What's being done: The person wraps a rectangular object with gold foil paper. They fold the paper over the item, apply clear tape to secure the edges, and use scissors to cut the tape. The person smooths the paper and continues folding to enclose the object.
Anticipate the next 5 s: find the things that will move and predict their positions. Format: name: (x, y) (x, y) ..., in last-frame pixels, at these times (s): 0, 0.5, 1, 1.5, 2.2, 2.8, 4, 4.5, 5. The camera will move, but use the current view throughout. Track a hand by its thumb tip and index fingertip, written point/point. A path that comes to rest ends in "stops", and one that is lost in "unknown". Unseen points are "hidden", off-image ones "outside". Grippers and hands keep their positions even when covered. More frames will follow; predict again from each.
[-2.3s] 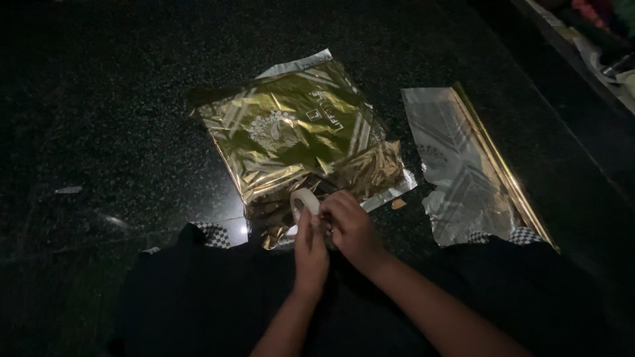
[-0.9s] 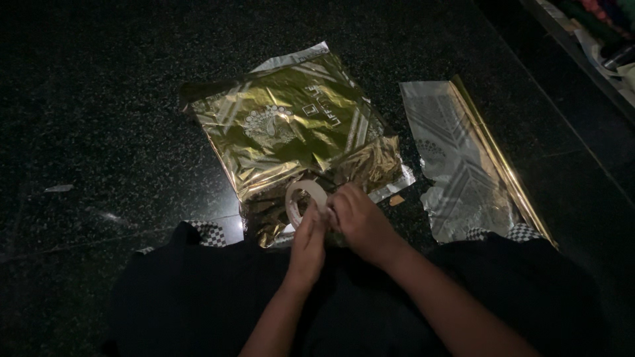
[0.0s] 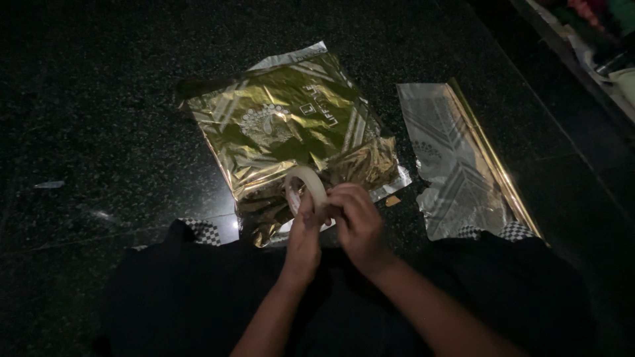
left hand: (306, 212)/(323, 185) (316, 213)/(323, 188) (330, 225)/(313, 192) (337, 228)/(321, 190) (318, 232)/(314, 188) (320, 234)/(312, 190) (343, 237)/(322, 189) (353, 257)/(317, 203) (336, 234)/(315, 201)
right hand: (332, 206)/(329, 199) (333, 208)/(332, 199) (335, 207)/(335, 196) (339, 206)/(340, 196) (323, 208)/(337, 200) (341, 206)/(338, 198) (338, 205)/(340, 198) (338, 217)/(340, 208) (329, 214)/(339, 204)

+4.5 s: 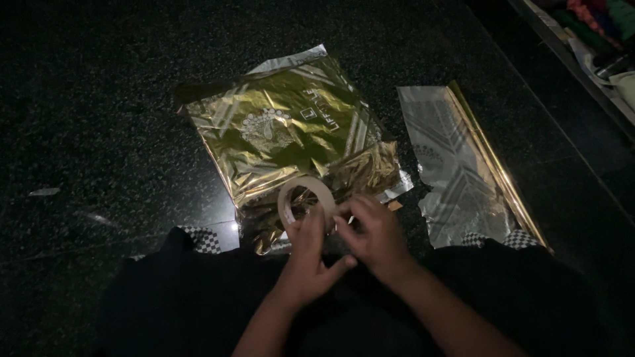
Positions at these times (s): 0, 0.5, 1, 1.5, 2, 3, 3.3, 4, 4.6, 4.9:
roll of clear tape: (306, 202) (307, 204) (315, 207) (310, 206) (311, 208) (312, 211) (314, 212) (315, 216) (292, 214) (289, 212)
left hand: (353, 261)/(317, 206) (336, 239)/(315, 205) (302, 244)/(322, 199) (314, 247)/(316, 200) (305, 240)/(331, 205) (303, 238)/(319, 201) (310, 239)/(334, 208) (264, 218)/(327, 201) (222, 208)/(302, 194) (227, 202)/(295, 192)
right hand: (339, 222)/(340, 212) (329, 218)/(340, 208) (327, 225)/(339, 211) (338, 220)/(333, 210) (327, 223)/(329, 213) (337, 216)/(340, 195) (345, 218)/(339, 208) (342, 240)/(340, 234) (340, 248)/(337, 252) (331, 245)/(329, 248)

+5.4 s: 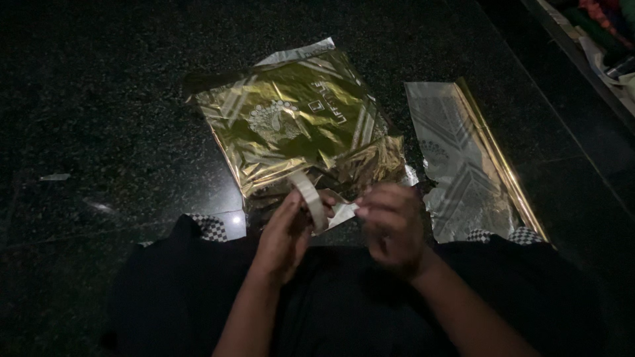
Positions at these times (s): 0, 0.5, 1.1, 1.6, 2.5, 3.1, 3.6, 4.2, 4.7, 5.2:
roll of clear tape: (309, 200) (318, 203) (321, 208) (308, 199) (288, 193) (305, 201) (313, 212) (313, 229) (311, 240) (314, 244)
left hand: (295, 193)/(324, 193) (319, 209)/(331, 190) (327, 218)/(339, 204) (312, 196)/(325, 181) (279, 187)/(297, 182) (300, 193)/(312, 194) (312, 198)/(323, 210) (311, 204)/(322, 221) (309, 209)/(318, 228) (322, 220)/(330, 231)
right hand: (363, 217)/(362, 212) (341, 210)/(337, 196) (342, 211)/(346, 202) (341, 214)/(339, 209) (343, 225)/(338, 223) (325, 237)/(322, 202) (333, 229)/(331, 218) (329, 224)/(325, 220) (323, 239)/(321, 221) (332, 217)/(327, 217)

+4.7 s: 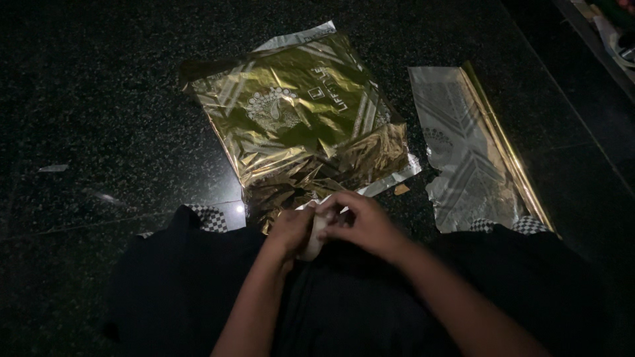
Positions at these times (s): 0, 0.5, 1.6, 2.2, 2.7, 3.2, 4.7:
left hand: (311, 204)/(321, 223) (325, 214)/(332, 226) (327, 223)/(332, 221) (327, 223)/(332, 224) (318, 221)/(322, 219) (319, 217)/(318, 210) (328, 219)/(323, 211)
right hand: (325, 234)/(323, 216) (335, 212)/(329, 212) (331, 217)/(330, 208) (333, 218)/(329, 209) (342, 208)/(331, 202) (328, 209)/(329, 206) (328, 219)/(327, 202)

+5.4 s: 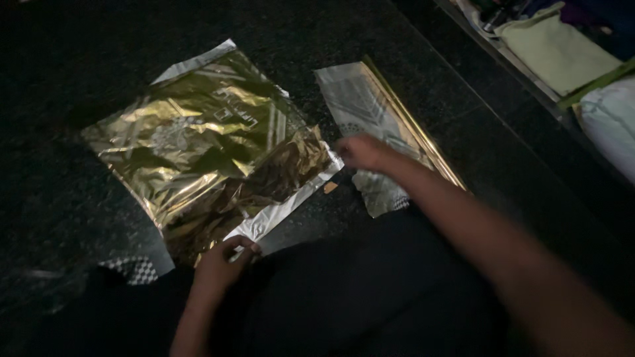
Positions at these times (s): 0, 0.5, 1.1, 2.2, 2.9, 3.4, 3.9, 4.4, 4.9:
roll of clear tape: hidden hidden hidden hidden hidden hidden (270, 251) (270, 228) (261, 250)
roll of gold foil wrapping paper: (412, 129) (407, 122) (404, 127) (360, 135) (383, 121) (516, 182) (522, 176) stops
black-handled scissors: hidden hidden hidden (421, 125) (421, 125) (421, 125) (432, 120) (408, 133) (347, 246)
left hand: (257, 248)/(253, 250) (253, 243)/(255, 244) (258, 244)/(259, 246) (261, 240)/(264, 242) (261, 240)/(263, 239) (258, 248)/(263, 245) (264, 242)/(264, 229) (256, 207)/(268, 197) (196, 232)/(255, 208)
right hand: (347, 163)/(340, 155) (417, 145)/(426, 139) (413, 120)/(425, 128) (361, 150)/(372, 154) (381, 144)/(390, 140) (517, 187)/(540, 187) (447, 147)/(446, 126) (430, 151)/(425, 139) (400, 250)/(386, 215)

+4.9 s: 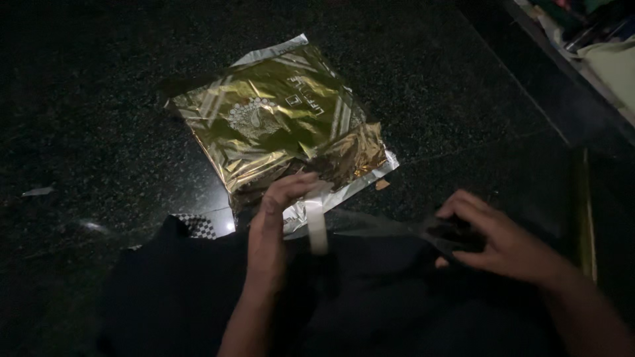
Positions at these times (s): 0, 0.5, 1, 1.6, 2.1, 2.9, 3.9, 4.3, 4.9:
roll of clear tape: (316, 226) (316, 232) (339, 243) (365, 279) (391, 312) (360, 325) (389, 307) (381, 305) (380, 296)
black-handled scissors: (419, 229) (409, 220) (410, 225) (408, 236) (409, 250) (399, 264) (392, 259) (388, 256) (392, 251)
left hand: (268, 195)/(313, 189) (256, 197)/(318, 196) (295, 208)/(340, 211) (343, 251)/(370, 238) (346, 274)/(385, 259) (342, 266)/(377, 279) (328, 261)/(366, 268) (348, 260)/(361, 271) (349, 251)/(357, 269)
right hand: (440, 260)/(431, 224) (440, 250)/(434, 211) (439, 255)/(433, 219) (442, 265)/(431, 227) (458, 283)/(431, 244) (450, 285)/(411, 243) (462, 312)/(419, 259) (455, 305)/(419, 257) (444, 300)/(418, 257)

